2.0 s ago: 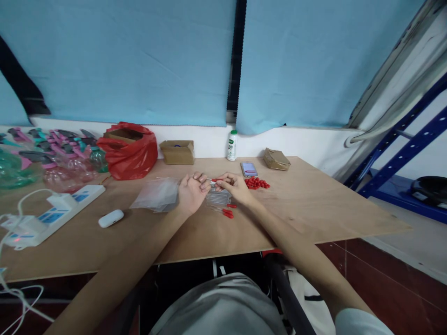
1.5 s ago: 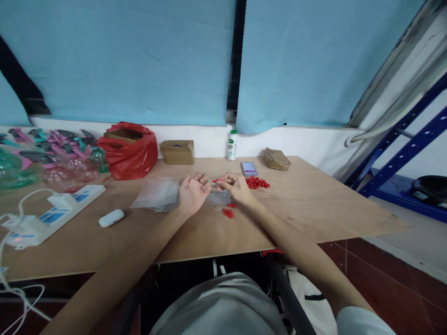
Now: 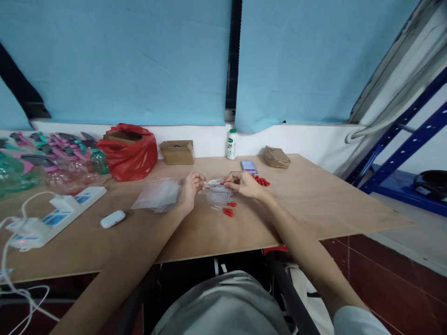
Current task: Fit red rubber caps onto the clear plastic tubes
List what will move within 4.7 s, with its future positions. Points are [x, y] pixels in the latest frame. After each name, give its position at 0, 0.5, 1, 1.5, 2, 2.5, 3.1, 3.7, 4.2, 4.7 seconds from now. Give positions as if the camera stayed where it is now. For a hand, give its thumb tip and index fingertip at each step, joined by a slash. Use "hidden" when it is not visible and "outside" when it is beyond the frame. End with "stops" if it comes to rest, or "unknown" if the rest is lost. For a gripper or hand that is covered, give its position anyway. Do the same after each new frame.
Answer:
red rubber cap: [223, 183] [229, 204] [230, 206] stops
clear plastic tube: [212, 182] [218, 203] stops
clear plastic tube: hidden hidden hidden hidden hidden hidden [217, 190] [210, 182] stops
left hand: [192, 171]/[202, 180] [216, 188]/[214, 190] [224, 206]/[225, 202] [222, 203]/[222, 203] [221, 203]/[223, 205] [221, 207]/[220, 207] [218, 192]/[219, 194] [211, 182]/[211, 184] [214, 185]/[215, 186] [215, 185]/[215, 187]
right hand: [225, 185]/[226, 186] [231, 209]/[233, 205] [230, 205]/[235, 204] [236, 205]/[235, 204] [237, 207]/[236, 206] [236, 207]/[236, 206] [234, 186]/[235, 187] [248, 180]/[252, 175] stops

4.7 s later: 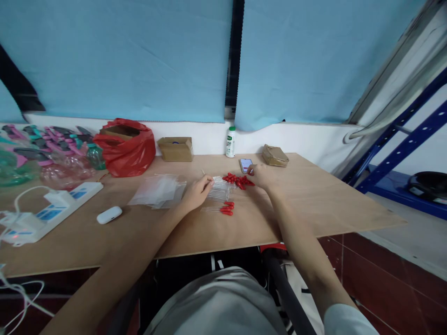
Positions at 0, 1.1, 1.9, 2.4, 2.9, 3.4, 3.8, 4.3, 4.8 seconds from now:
right hand: [249, 176]/[248, 174] [222, 179]/[219, 178] [219, 181]/[219, 183] stops

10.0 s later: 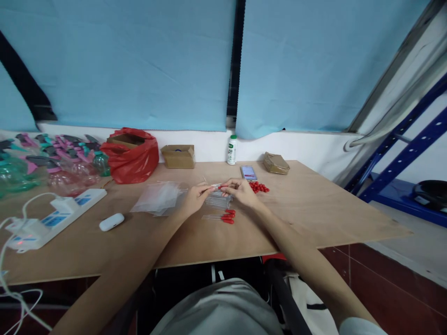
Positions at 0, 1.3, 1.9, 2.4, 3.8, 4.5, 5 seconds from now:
red rubber cap: [222, 187] [217, 186] [217, 186] [217, 186] [226, 204] [229, 211] [229, 211]
clear plastic tube: [212, 188] [208, 186] [209, 186] [209, 186] [216, 203] [216, 209] [216, 209]
left hand: [213, 188]/[217, 189] [192, 174]/[197, 184] [192, 175]/[198, 185] [193, 177]/[198, 186] [210, 190]/[211, 192] [220, 207]/[219, 207] [221, 206]/[218, 205]
right hand: [221, 189]/[222, 189] [216, 190]/[216, 185] [217, 189]/[219, 188] [217, 190]/[219, 189] [226, 208]/[228, 205] [230, 189]/[236, 193] [231, 184]/[238, 191]

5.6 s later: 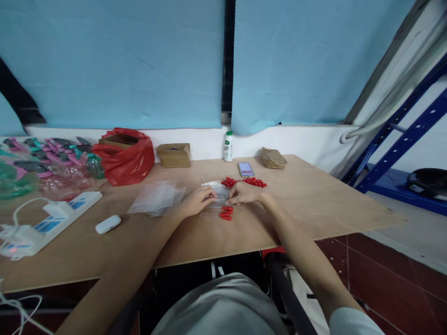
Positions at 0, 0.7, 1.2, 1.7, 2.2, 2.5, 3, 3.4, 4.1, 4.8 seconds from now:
red rubber cap: hidden hidden hidden hidden hidden [238, 184] [230, 177] [222, 183] [219, 187] [218, 185]
clear plastic tube: hidden hidden [214, 197] [213, 194] [214, 194] [214, 194] [213, 189] [213, 184] [212, 190] [211, 186]
left hand: [218, 202]/[215, 200] [218, 207]/[218, 204] [215, 201]/[218, 201] [216, 196]/[217, 198] [217, 197]/[216, 199] [217, 197]/[216, 200] [216, 193]/[217, 194] [212, 186]/[215, 188] [216, 191]/[220, 192] [214, 188]/[215, 188]
right hand: [227, 206]/[235, 207] [225, 207]/[233, 207] [226, 207]/[234, 209] [235, 179]/[236, 182] [236, 187]/[242, 185] [239, 187]/[241, 185] [233, 180]/[231, 175] [223, 188]/[224, 183] [219, 189]/[219, 188] [219, 187]/[220, 189]

